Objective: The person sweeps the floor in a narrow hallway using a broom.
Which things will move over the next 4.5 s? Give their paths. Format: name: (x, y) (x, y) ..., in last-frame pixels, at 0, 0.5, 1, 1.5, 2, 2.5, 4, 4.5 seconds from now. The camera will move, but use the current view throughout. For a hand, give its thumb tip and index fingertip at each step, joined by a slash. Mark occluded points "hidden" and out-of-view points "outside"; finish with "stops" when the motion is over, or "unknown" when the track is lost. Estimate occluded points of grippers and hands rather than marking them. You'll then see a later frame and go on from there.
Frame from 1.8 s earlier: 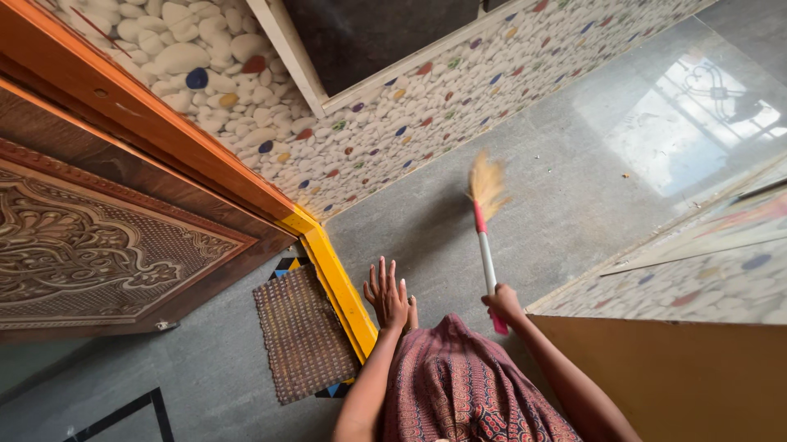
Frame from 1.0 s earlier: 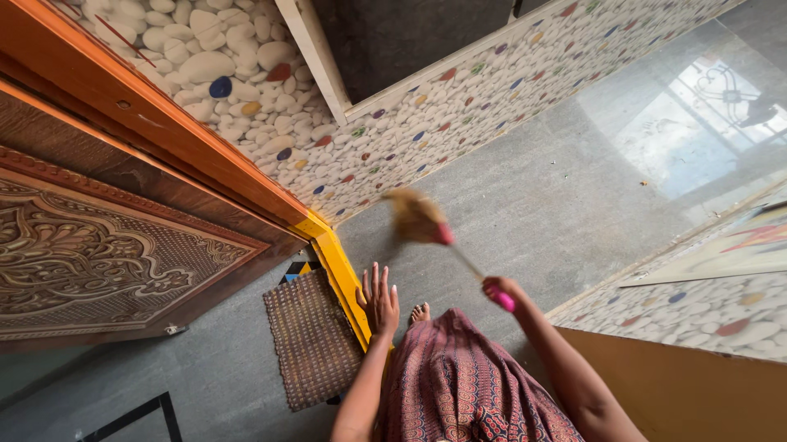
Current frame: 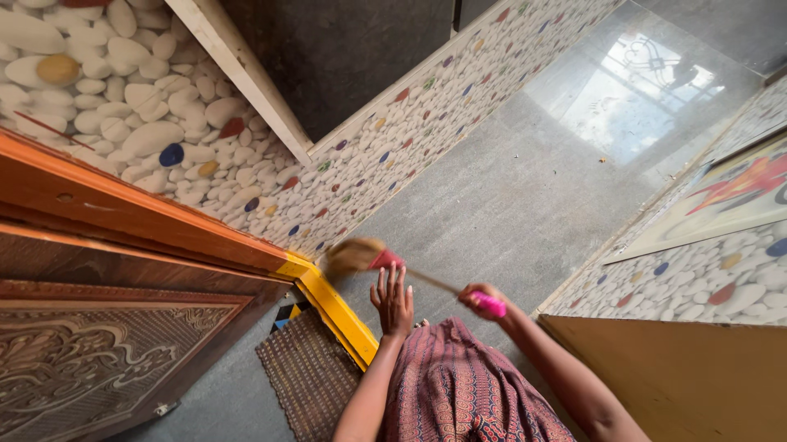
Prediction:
grass broom with pink and silver handle: (403, 268) (427, 226) (397, 273) (460, 224) (402, 309) (502, 229) (406, 244) (418, 252)
left hand: (409, 288)/(402, 267) (388, 291)/(382, 273) (390, 277)/(382, 256) (397, 282)/(392, 262) (399, 270)/(395, 249) (384, 271)/(381, 253) (391, 262)/(387, 243) (383, 272)/(376, 253)
right hand: (455, 288)/(446, 291) (453, 296)/(450, 298) (444, 297)/(436, 301) (461, 300)/(467, 290) (438, 339)/(436, 339) (499, 283)/(503, 284) (458, 307)/(453, 303) (476, 268)/(470, 273)

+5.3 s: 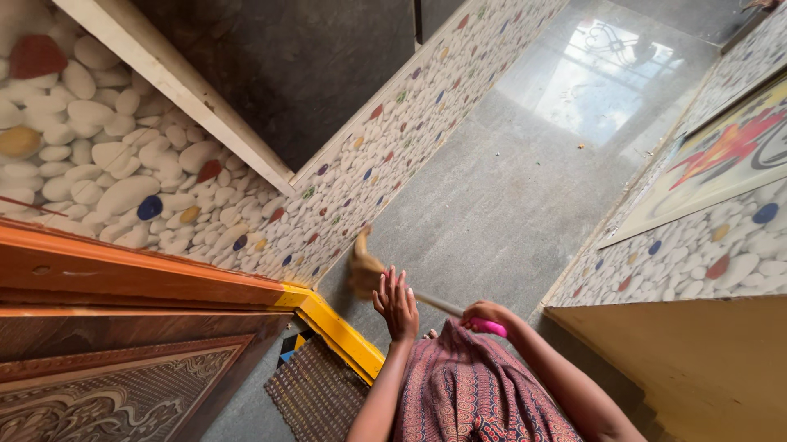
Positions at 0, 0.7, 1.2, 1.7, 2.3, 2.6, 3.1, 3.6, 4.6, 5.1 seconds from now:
grass broom with pink and silver handle: (416, 296) (471, 231) (427, 334) (502, 252) (434, 328) (501, 284) (458, 264) (441, 311) (415, 286) (468, 216)
left hand: (409, 289)/(402, 271) (401, 304)/(396, 287) (429, 294)/(426, 274) (413, 305)/(410, 287) (431, 294)/(428, 275) (422, 300)/(418, 282) (429, 299)/(426, 280) (429, 302)/(423, 284) (406, 279)/(401, 260) (374, 272)/(371, 254)
right hand: (459, 318)/(455, 321) (489, 302)/(491, 294) (474, 357)/(467, 354) (510, 318)/(513, 314) (478, 354)/(471, 351) (536, 336)/(532, 333) (500, 342)/(497, 327) (495, 344)/(489, 342) (460, 330)/(454, 323) (461, 279)/(470, 271)

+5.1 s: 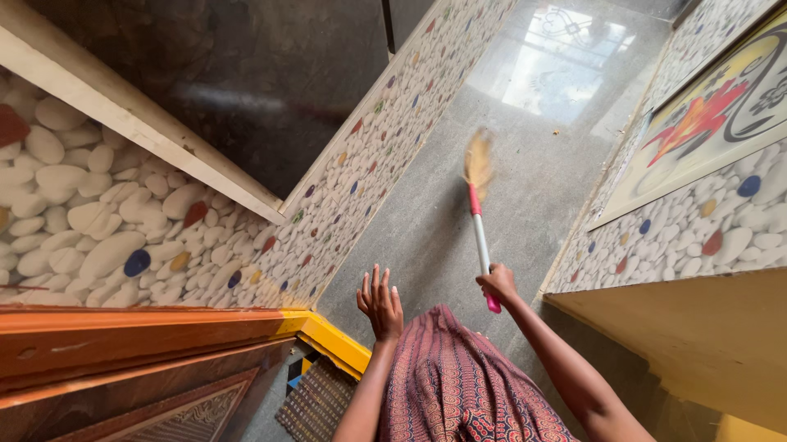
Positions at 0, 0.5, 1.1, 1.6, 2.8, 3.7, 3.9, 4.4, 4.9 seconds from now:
grass broom with pink and silver handle: (476, 216) (412, 253) (417, 212) (445, 252) (468, 226) (496, 249) (498, 246) (461, 362) (493, 251)
left hand: (392, 288)/(386, 271) (385, 273)/(379, 254) (364, 277)/(360, 258) (371, 269)/(369, 250) (363, 275)/(359, 258) (413, 312)/(402, 296) (422, 332)/(408, 318) (439, 349)/(424, 335) (435, 365)/(420, 352)
right hand: (479, 281)/(486, 271) (438, 296)/(438, 293) (436, 282)/(436, 273) (462, 302)/(463, 303) (473, 284)/(477, 283) (518, 289)/(522, 293) (532, 299)/(535, 301) (498, 357)/(499, 361) (526, 296)/(529, 297)

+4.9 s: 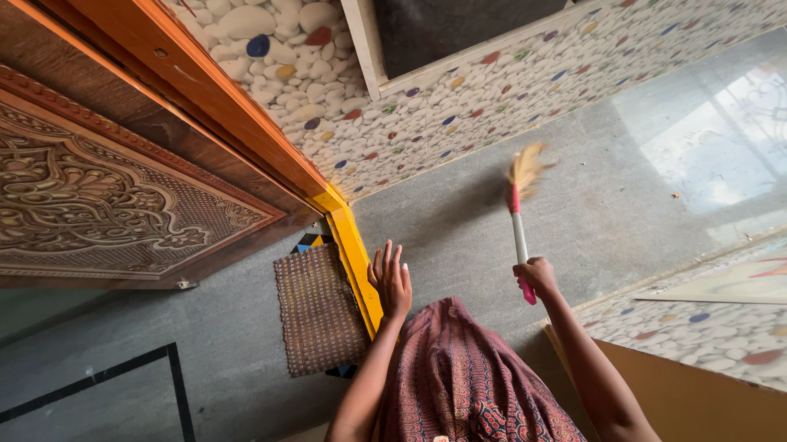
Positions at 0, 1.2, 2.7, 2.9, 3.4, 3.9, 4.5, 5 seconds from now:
grass broom with pink and silver handle: (515, 215) (517, 216) (437, 260) (435, 279) (537, 224) (432, 264) (483, 170) (435, 174)
left hand: (403, 264)/(398, 246) (418, 256)/(415, 237) (434, 253)/(433, 234) (435, 253)/(434, 233) (427, 254)/(427, 236) (433, 234)/(434, 215) (403, 181)/(406, 163) (414, 160)/(421, 143)
right hand: (515, 269)/(517, 273) (520, 279)/(523, 278) (483, 310)/(476, 305) (482, 315)/(476, 311) (533, 282)/(538, 281) (461, 289)/(454, 285) (482, 216)/(483, 220) (453, 231)/(452, 229)

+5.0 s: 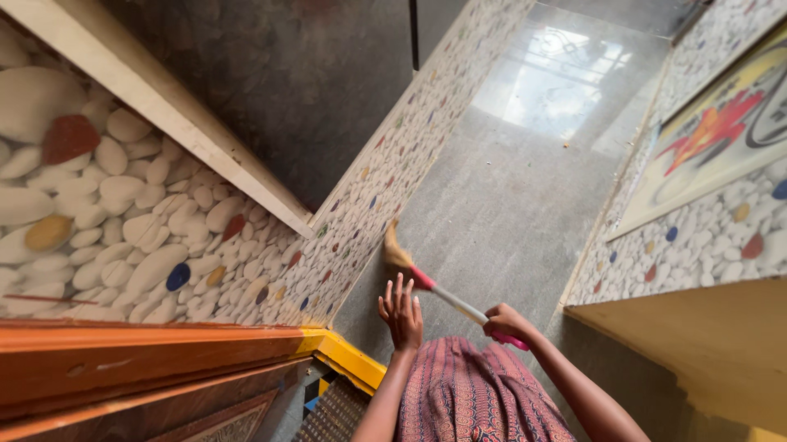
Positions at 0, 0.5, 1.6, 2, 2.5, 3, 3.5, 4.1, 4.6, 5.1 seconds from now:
grass broom with pink and silver handle: (435, 289) (490, 234) (508, 173) (501, 216) (546, 205) (510, 259) (502, 263) (475, 308) (422, 417) (429, 311)
left hand: (414, 299)/(410, 280) (416, 287)/(414, 270) (446, 195)/(451, 182) (469, 183)/(477, 169) (501, 199)/(513, 187) (483, 223)/(498, 214) (472, 266)/(490, 261) (449, 315)/(465, 316) (420, 332)/(436, 336) (413, 312)/(429, 309)
right hand: (488, 330)/(483, 326) (508, 287)/(510, 285) (519, 239)/(525, 231) (535, 272)/(534, 274) (539, 282)/(543, 280) (500, 317)/(501, 318) (485, 305)/(477, 304) (428, 342)/(426, 342) (383, 405)/(380, 409) (377, 327)/(380, 326)

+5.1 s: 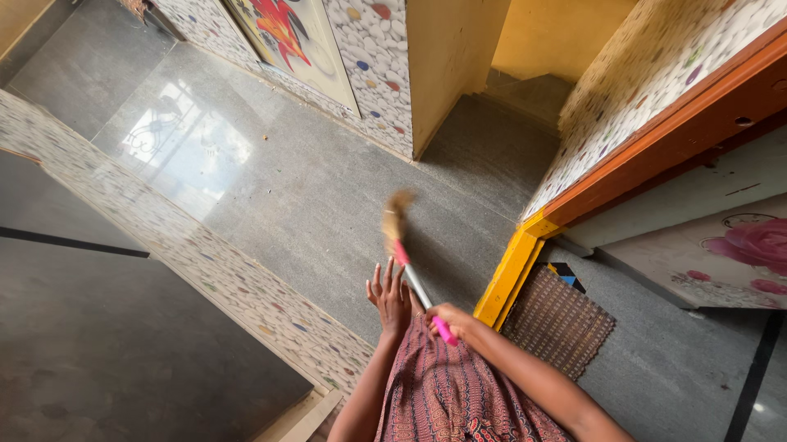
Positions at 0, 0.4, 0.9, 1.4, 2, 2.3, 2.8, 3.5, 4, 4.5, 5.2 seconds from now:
grass broom with pink and silver handle: (408, 266) (446, 240) (478, 258) (470, 222) (492, 205) (469, 200) (544, 193) (523, 136) (490, 131) (477, 149) (400, 204)
left hand: (404, 280)/(402, 265) (410, 280)/(410, 265) (429, 274)/(428, 258) (434, 254)/(438, 239) (445, 230)/(449, 215) (440, 216)/(446, 202) (447, 198)/(454, 184) (455, 182)/(456, 165) (443, 191)/(441, 175) (435, 204)/(433, 188) (401, 243)/(400, 226)
right hand: (424, 319)/(425, 316) (480, 314)/(478, 306) (458, 297)/(459, 299) (511, 288)/(507, 283) (489, 257)/(493, 252) (497, 272)/(502, 256) (520, 229)/(520, 232) (521, 179)/(524, 180) (504, 181)/(507, 181) (487, 201)/(490, 194) (421, 251)/(423, 244)

